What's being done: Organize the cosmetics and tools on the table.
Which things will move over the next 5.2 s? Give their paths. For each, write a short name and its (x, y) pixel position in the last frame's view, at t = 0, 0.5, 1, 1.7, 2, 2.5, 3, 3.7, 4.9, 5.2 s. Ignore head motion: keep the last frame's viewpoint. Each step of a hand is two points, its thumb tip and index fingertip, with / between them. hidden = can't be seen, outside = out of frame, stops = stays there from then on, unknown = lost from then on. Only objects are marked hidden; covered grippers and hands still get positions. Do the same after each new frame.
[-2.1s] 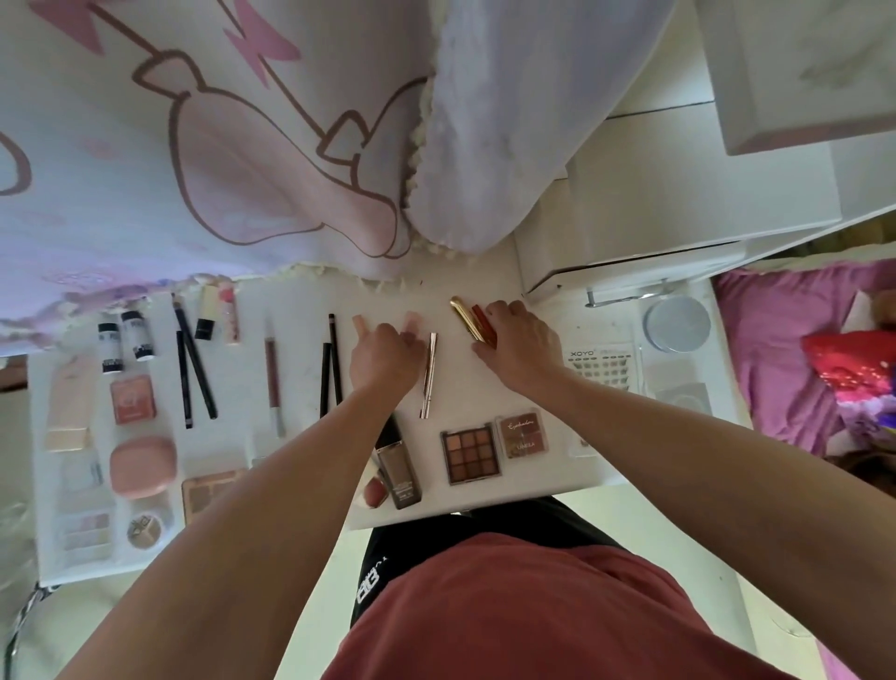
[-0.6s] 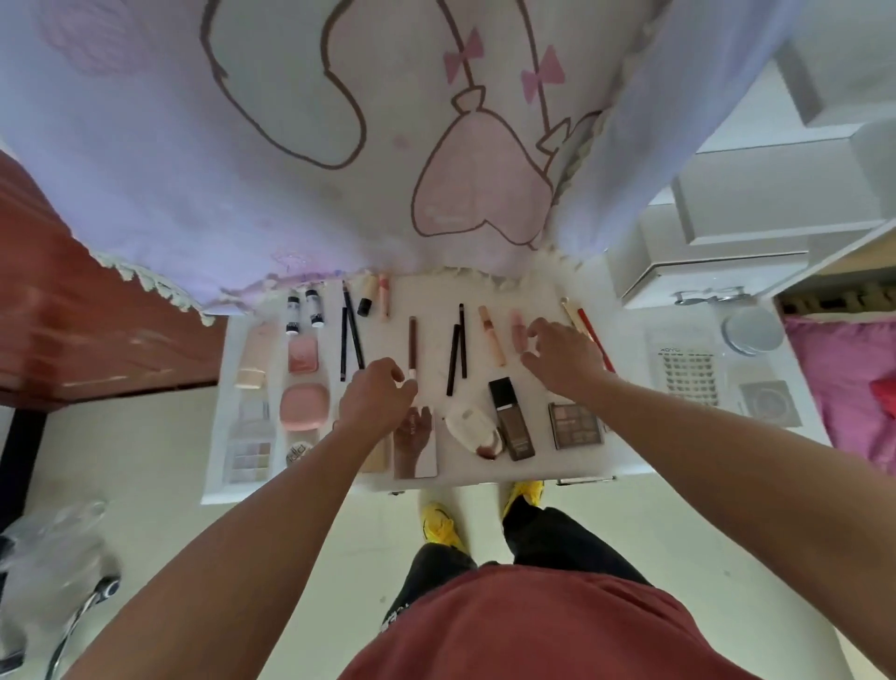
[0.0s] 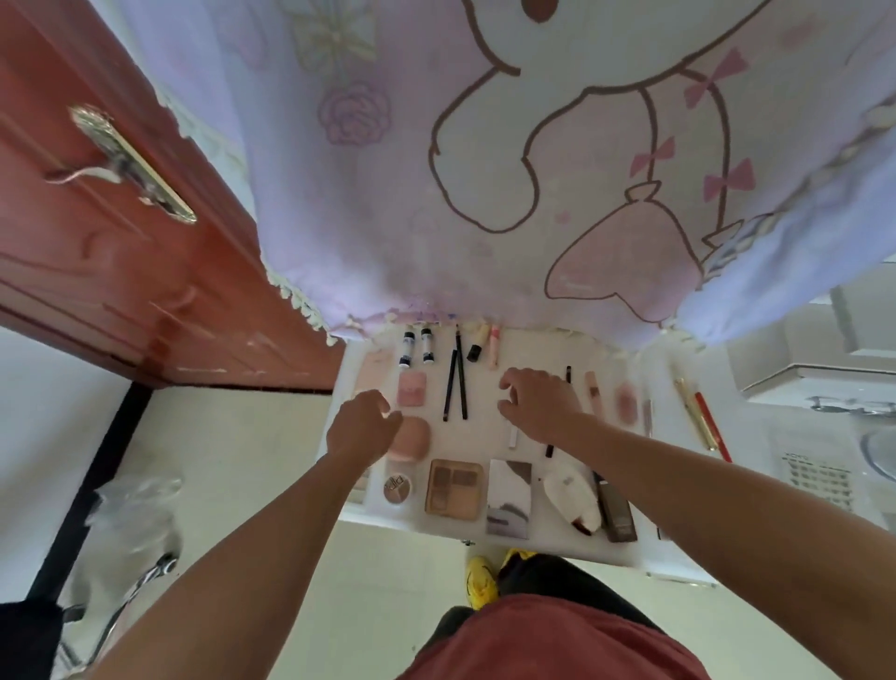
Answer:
peach cosmetic tube: (371, 373) (371, 373) (371, 373) (379, 368) (378, 360) (353, 347) (337, 337) (340, 341) (349, 337) (344, 335)
peach tube cap: (361, 401) (361, 401) (361, 401) (368, 387) (370, 380) (375, 369) (365, 353) (370, 337) (382, 332) (392, 325)
small white bottle with black cap: (407, 348) (407, 348) (407, 348) (444, 335) (452, 335) stops
small white bottle with black cap: (428, 345) (428, 345) (428, 345) (455, 332) (464, 330) stops
black makeup pencil: (449, 386) (449, 386) (450, 392) (451, 400) (466, 401) (454, 393) (439, 383) stops
long black makeup pencil: (461, 374) (461, 374) (461, 374) (461, 399) (468, 397) (444, 389) stops
left hand: (396, 410)/(387, 408) (351, 403)/(347, 403) (352, 382)/(343, 380) (378, 378)/(364, 369) (381, 368)/(373, 362) (348, 346)/(349, 343) (329, 339)/(330, 332) (327, 344)/(329, 334) (337, 340)/(338, 328) (332, 338)/(327, 333)
right hand: (499, 397)/(502, 382) (432, 377)/(436, 366) (395, 348)/(393, 338) (435, 346)/(436, 340) (448, 347)/(445, 340) (410, 344)/(418, 344) (357, 348)/(364, 357) (365, 338)/(366, 338) (374, 335)/(375, 322) (380, 339)/(382, 320)

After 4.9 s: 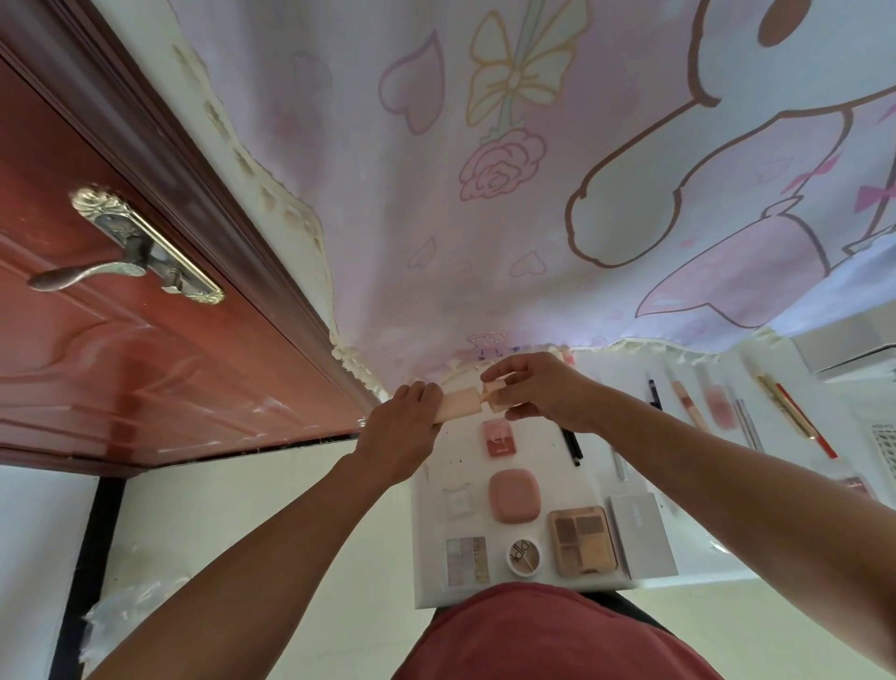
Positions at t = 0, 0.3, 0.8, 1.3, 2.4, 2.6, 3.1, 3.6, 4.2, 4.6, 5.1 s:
peach cosmetic tube: (452, 405) (439, 402) (436, 420) (442, 423) stops
peach tube cap: (494, 394) (500, 382) (513, 414) (500, 401) (464, 402) stops
small pink square blush palette: (498, 437) (498, 437) (498, 437) (498, 437) (498, 437) (498, 437) (493, 441) (496, 411) (492, 359) (475, 330) (480, 349)
left hand: (442, 412)/(435, 397) (432, 410)/(420, 403) (436, 438)/(406, 430) (455, 448)/(419, 433) (443, 436)/(427, 420) (437, 438)/(423, 424) (422, 463)/(420, 445) (464, 403)/(461, 413) (473, 354)/(479, 340) (456, 320)/(465, 315) (449, 324)/(468, 331)
right hand: (494, 402)/(485, 385) (498, 404)/(489, 380) (507, 425)/(503, 407) (489, 406)/(492, 393) (466, 402)/(467, 390) (491, 408)/(488, 396) (488, 450)/(498, 418) (492, 433)/(490, 377) (516, 361)/(513, 360) (509, 337)/(499, 328) (518, 359)/(501, 355)

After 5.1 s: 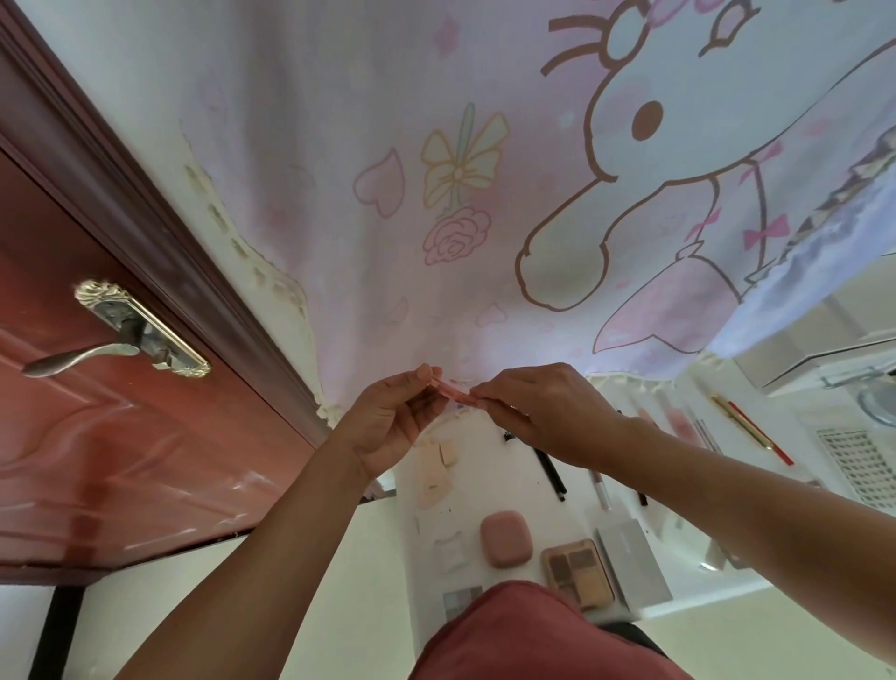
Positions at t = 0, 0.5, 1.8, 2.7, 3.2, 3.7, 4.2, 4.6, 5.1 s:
small pink square blush palette: (455, 391) (452, 393) (460, 396) (469, 390) (476, 408) (486, 441) (470, 453) stops
left hand: (425, 371)/(443, 376) (423, 375)/(438, 382) (436, 395)/(445, 386) (445, 387)/(443, 372) (455, 413)/(454, 388) (444, 467)/(441, 452) (433, 503)/(418, 485) (432, 499)/(419, 483) (417, 546)/(413, 536)
right hand: (488, 395)/(474, 394) (476, 395)/(471, 394) (485, 383)/(476, 376) (491, 386)/(485, 379) (498, 371)/(490, 364) (506, 406)/(497, 405) (479, 416)/(473, 417) (492, 419)/(478, 408) (470, 525)/(460, 504)

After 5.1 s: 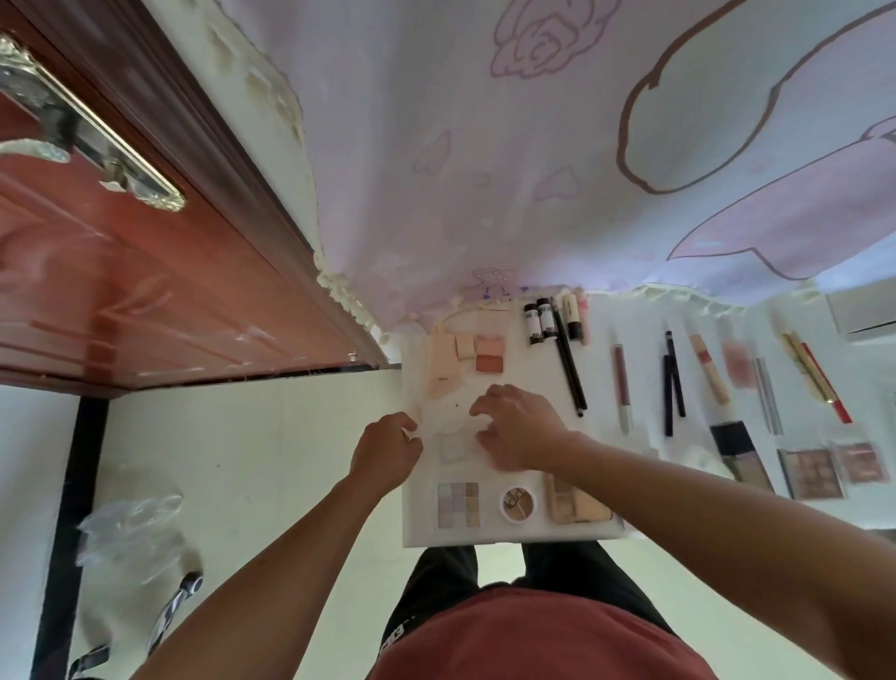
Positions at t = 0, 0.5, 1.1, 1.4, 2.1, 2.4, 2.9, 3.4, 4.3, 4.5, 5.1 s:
small clear square compact with white powder: (455, 446) (453, 438) (475, 356) (474, 329) (482, 339) (477, 326) (482, 319) (478, 321) (480, 326) (481, 327) (481, 314)
left hand: (417, 438)/(413, 426) (392, 442)/(392, 432) (455, 348)/(451, 345) (456, 336)/(453, 322) (459, 327)/(465, 318) (453, 325)/(456, 319) (459, 332)/(460, 317) (466, 298)/(470, 316) (464, 323)/(464, 322) (464, 325)/(464, 321) (433, 317)/(433, 310)
right hand: (477, 429)/(469, 405) (457, 448)/(456, 417) (475, 385)/(473, 333) (489, 347)/(491, 319) (500, 330)/(495, 320) (502, 327)/(493, 320) (502, 326)/(496, 304) (501, 328)/(499, 317) (503, 331)/(490, 331) (504, 327)/(492, 334) (513, 320)/(503, 322)

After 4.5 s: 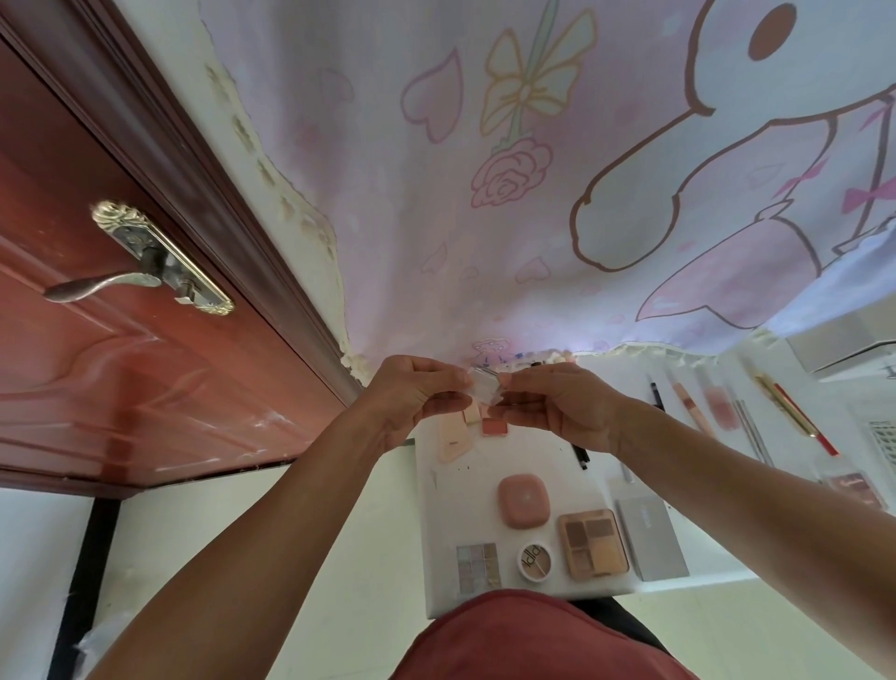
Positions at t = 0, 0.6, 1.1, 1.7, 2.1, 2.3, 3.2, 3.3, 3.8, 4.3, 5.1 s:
small clear square compact with white powder: (483, 386) (482, 376) (476, 412) (457, 478) stops
rounded pink powder compact: (524, 499) (524, 499) (524, 499) (524, 499) (524, 499) (524, 499) (524, 499) (521, 501) (526, 494) (528, 430) (529, 396)
left hand: (469, 385)/(469, 382) (443, 381)/(442, 375) (437, 390)/(438, 386) (420, 448)/(425, 443) (427, 447)/(440, 445) (430, 450)/(441, 447) (439, 451)/(448, 447) (439, 451)/(448, 447) (434, 455)/(442, 449) (492, 413)/(496, 411) (500, 403)/(506, 377)
right hand: (502, 383)/(493, 391) (510, 378)/(502, 381) (499, 401)/(498, 407) (470, 488)/(472, 493) (476, 499)/(474, 497) (479, 499)/(481, 496) (529, 501)/(532, 474) (529, 505)/(532, 470) (515, 518)/(529, 471) (538, 419)/(530, 423) (548, 391)/(536, 394)

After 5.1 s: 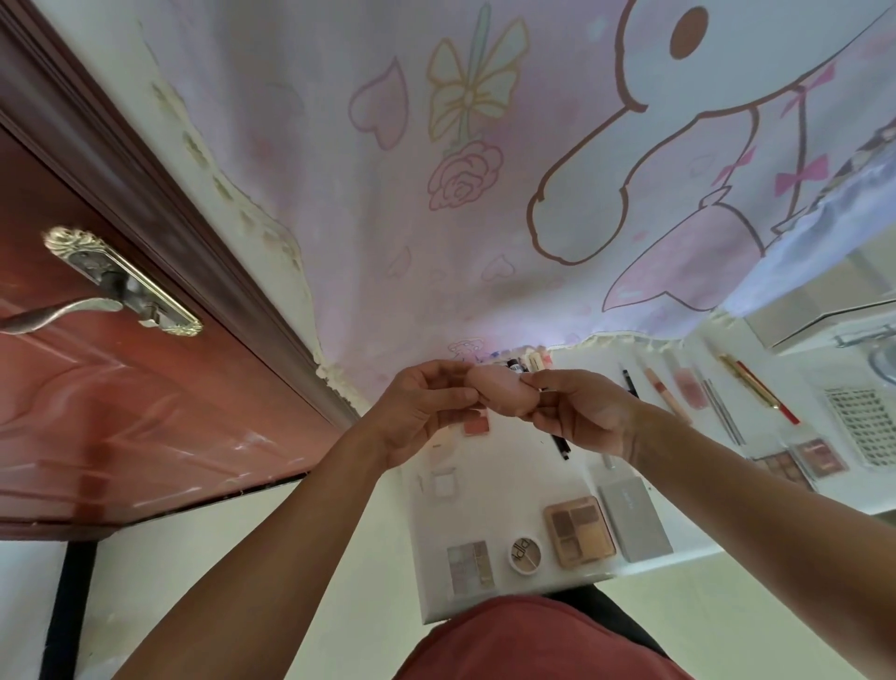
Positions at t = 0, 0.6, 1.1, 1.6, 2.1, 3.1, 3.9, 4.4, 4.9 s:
rounded pink powder compact: (501, 390) (493, 395) (486, 401) (487, 410) (497, 434) (499, 482) stops
left hand: (474, 399)/(479, 374) (469, 413)/(482, 372) (473, 430)/(474, 383) (474, 443)/(477, 385) (482, 467)/(478, 430) (489, 519)/(494, 514) (457, 529)/(458, 519) (463, 594)/(452, 532) (464, 592)/(444, 531)
right hand: (520, 383)/(510, 388) (513, 380)/(504, 383) (503, 429)/(496, 385) (508, 383)/(494, 378) (524, 377)/(514, 382) (505, 439)/(497, 440) (511, 436)/(514, 430) (527, 488)/(528, 478) (529, 520)/(531, 513)

